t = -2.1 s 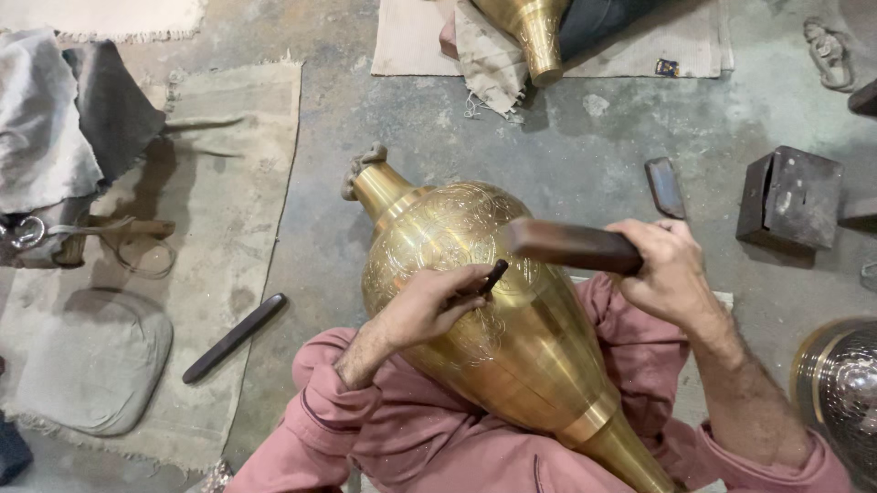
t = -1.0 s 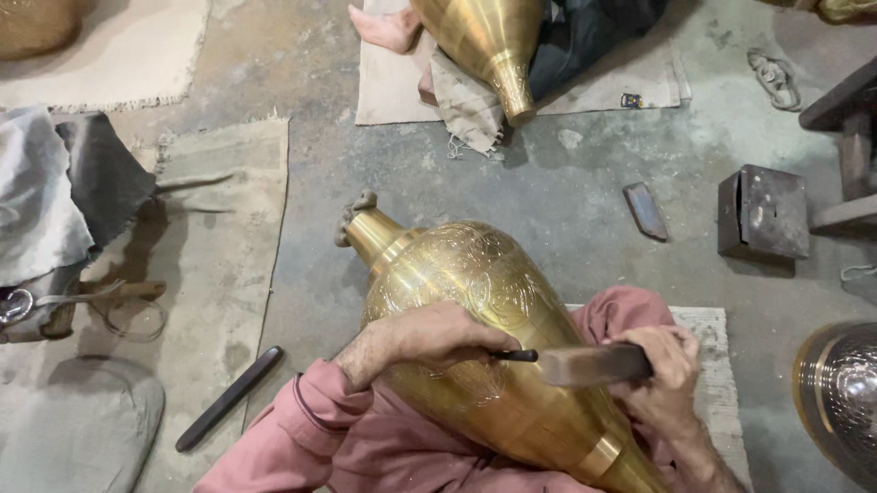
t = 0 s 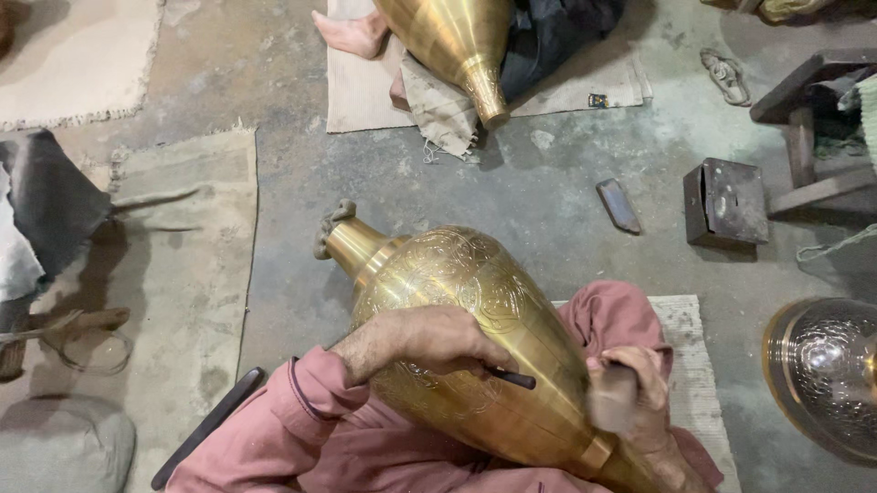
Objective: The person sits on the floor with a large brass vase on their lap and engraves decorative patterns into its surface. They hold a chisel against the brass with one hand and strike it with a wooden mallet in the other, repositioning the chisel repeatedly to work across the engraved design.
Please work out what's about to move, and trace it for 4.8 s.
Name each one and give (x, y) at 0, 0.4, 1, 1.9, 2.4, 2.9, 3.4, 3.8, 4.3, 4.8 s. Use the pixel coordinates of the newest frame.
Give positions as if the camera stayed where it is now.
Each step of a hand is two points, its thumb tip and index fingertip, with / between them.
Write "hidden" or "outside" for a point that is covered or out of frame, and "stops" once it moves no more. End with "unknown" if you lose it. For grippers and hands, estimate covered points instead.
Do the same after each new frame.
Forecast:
small dark metal chisel: (510, 377) (502, 341) (437, 315) (441, 315) (430, 317) (425, 338) (441, 352) (443, 350) (440, 318) (453, 311)
flat wooden mallet with worn tip: (617, 394) (598, 350) (547, 286) (504, 235) (476, 241) (444, 275) (469, 285) (470, 286) (463, 265) (490, 252)
left hand: (488, 376)/(522, 370) (476, 354)/(513, 337) (460, 332)/(445, 315) (456, 331)/(441, 312) (453, 334)/(432, 316) (453, 340)/(432, 335) (457, 346)/(436, 347) (457, 344)/(436, 341) (460, 330)/(439, 313) (467, 331)/(456, 315)
right hand: (581, 372)/(603, 348) (586, 353)/(599, 325) (573, 309)/(561, 275) (530, 236)/(503, 224) (508, 239)/(480, 221) (464, 255)/(457, 245) (470, 284)/(460, 268) (466, 285)/(462, 270) (500, 259)/(472, 239) (520, 247)/(490, 231)

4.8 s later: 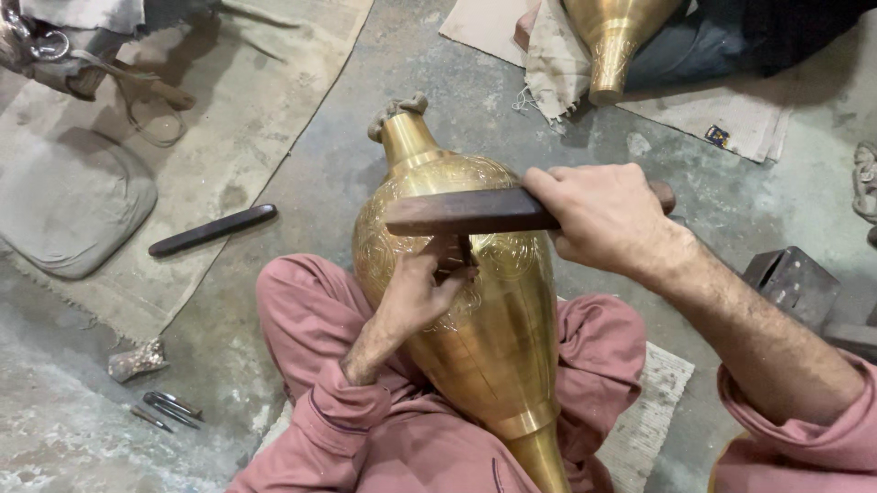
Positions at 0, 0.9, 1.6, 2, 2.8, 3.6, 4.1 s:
small dark metal chisel: (465, 249) (468, 232) (469, 236) (463, 241) (440, 265) hidden hidden
flat wooden mallet with worn tip: (528, 208) (544, 174) (530, 183) (520, 178) (497, 208) (518, 268) (494, 282)
left hand: (467, 273)/(465, 254) (469, 261)/(466, 222) (470, 267)/(463, 229) (468, 271)/(458, 238) (457, 279)/(444, 262) (461, 292)/(440, 275) (467, 293)/(445, 278)
right hand: (558, 219)/(540, 188) (551, 213)/(562, 187) (556, 202)/(552, 177) (554, 208)/(552, 191) (521, 205)/(509, 186) (513, 258)/(503, 236) (499, 274)/(497, 256)

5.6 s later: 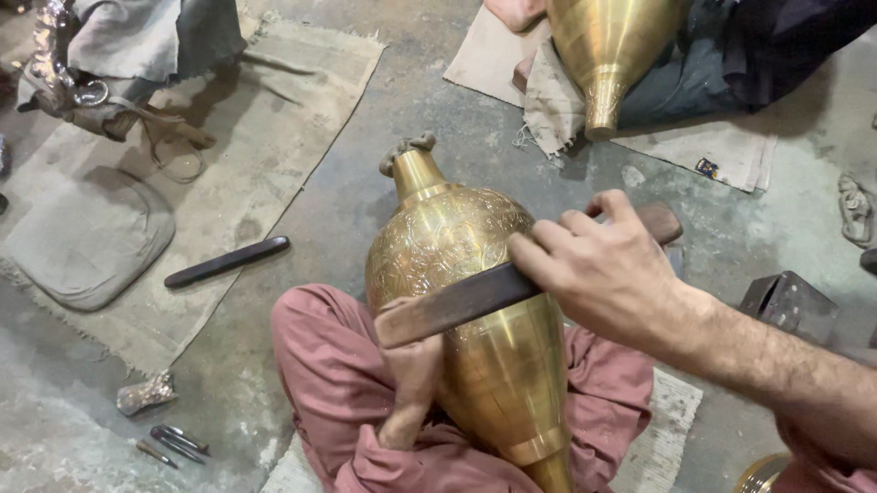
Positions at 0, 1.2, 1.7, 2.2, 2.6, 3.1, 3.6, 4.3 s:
large engraved brass vase: (474, 319) (483, 320) (510, 307) (530, 293) (506, 309) (486, 319) (480, 320) (480, 328)
small dark metal chisel: hidden (359, 248) (413, 197) (463, 158) (422, 196) (370, 217) (397, 226) (376, 232)
flat wooden mallet with worn tip: (528, 277) (581, 313) (601, 299) (599, 303) (597, 306) (584, 308) (575, 313) (580, 356)
left hand: (437, 307)/(409, 294) (363, 237)/(374, 237) (418, 188)/(417, 183) (472, 150)/(463, 154) (426, 189)/(428, 189) (380, 204)/(394, 211) (416, 214)/(432, 221) (385, 214)/(397, 219)
right hand: (544, 263)/(532, 245) (562, 300)/(549, 297) (579, 300)/(571, 301) (600, 314)/(590, 311) (577, 297)/(564, 298) (564, 302)/(551, 300) (556, 299)/(542, 302) (553, 312)/(537, 317)

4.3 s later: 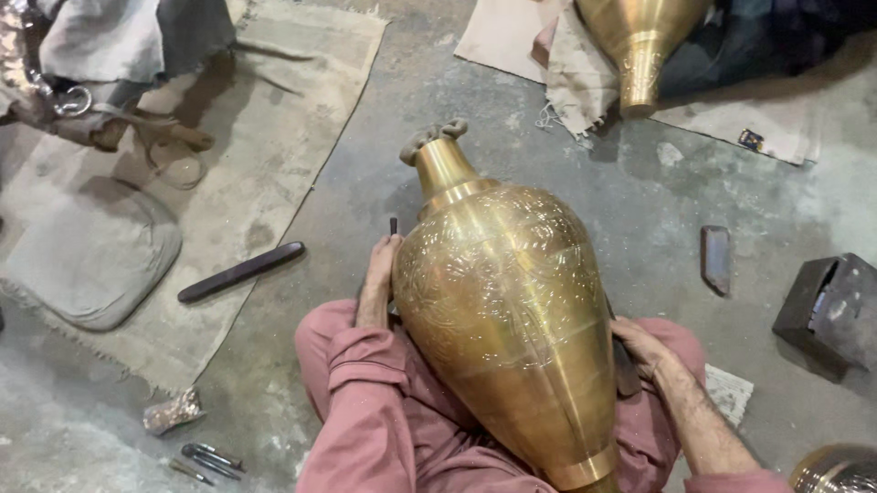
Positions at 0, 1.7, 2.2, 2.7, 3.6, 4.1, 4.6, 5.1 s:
small dark metal chisel: (393, 229) (339, 265) (338, 265) (339, 288) (442, 287) (435, 280) (465, 283) (471, 277)
flat wooden mallet with worn tip: (619, 353) (618, 408) (618, 408) (618, 408) (695, 327) (607, 265) (631, 231) (509, 238)
left hand: (402, 209)/(414, 214) (342, 252)/(353, 244) (341, 253)/(352, 245) (347, 286)/(351, 275) (466, 306)/(448, 272) (467, 298)/(451, 272) (487, 301)/(471, 271) (491, 303)/(479, 273)

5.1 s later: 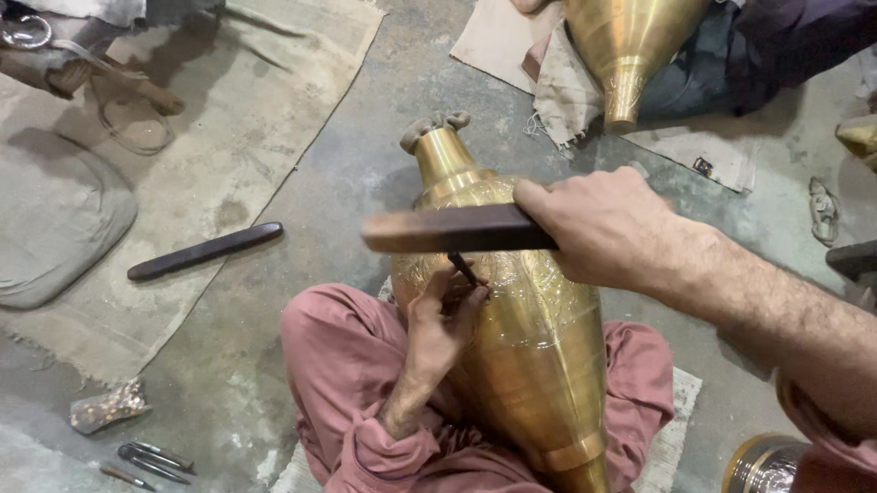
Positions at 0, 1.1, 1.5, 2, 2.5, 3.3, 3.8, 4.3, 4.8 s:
small dark metal chisel: (463, 268) (536, 315) (514, 291) (482, 271) (440, 282) (467, 271) (480, 271) (511, 287) (498, 285)
flat wooden mallet with worn tip: (514, 227) (620, 335) (597, 298) (561, 242) (500, 238) (544, 229) (540, 236) (601, 278) (583, 307)
left hand: (481, 295)/(471, 265) (502, 311)/(541, 310) (494, 308)/(529, 285) (475, 299)/(486, 265) (461, 298)/(446, 279) (469, 291)/(465, 263) (475, 296)/(476, 255) (488, 306)/(517, 282) (464, 315)/(518, 297)
right hand: (550, 229)/(540, 200) (603, 335)/(620, 320) (608, 317)/(623, 295) (592, 263)/(594, 237) (531, 230)/(535, 216) (573, 237)/(566, 211) (567, 251)/(564, 224) (602, 295)/(613, 266) (613, 309)/(622, 279)

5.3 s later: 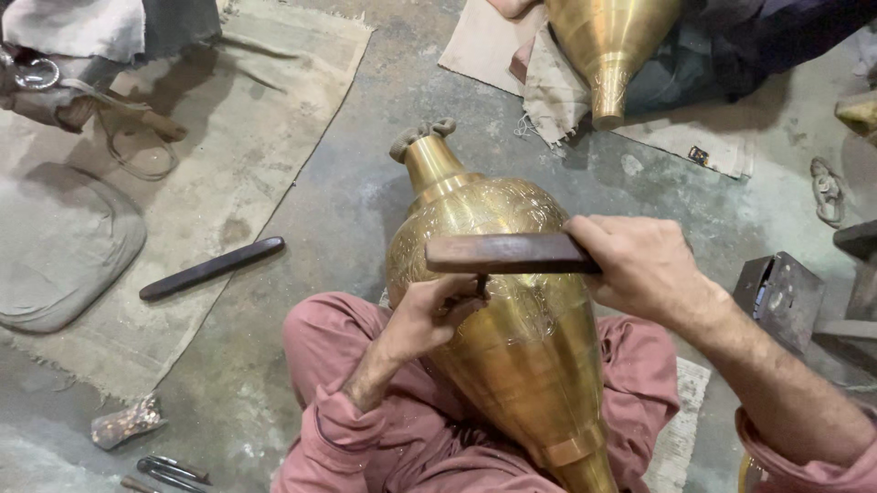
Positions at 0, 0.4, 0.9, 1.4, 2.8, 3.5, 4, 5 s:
small dark metal chisel: (481, 285) (444, 291) (440, 302) (439, 301) (454, 274) (473, 275) (497, 293) (441, 285)
flat wooden mallet with worn tip: (545, 253) (481, 239) (482, 249) (500, 246) (494, 220) (532, 225) (571, 277) (461, 238)
left hand: (474, 305)/(480, 268) (462, 309)/(455, 292) (461, 312)/(450, 300) (464, 314)/(452, 301) (468, 296)/(458, 265) (476, 305)/(477, 268) (481, 316)/(502, 290) (460, 306)/(445, 281)
right hand: (581, 258)/(576, 236) (524, 237)/(517, 221) (496, 239)/(505, 225) (503, 235)/(508, 222) (529, 220)/(517, 199) (563, 249)/(564, 222) (592, 292)/(597, 261) (511, 241)/(507, 215)

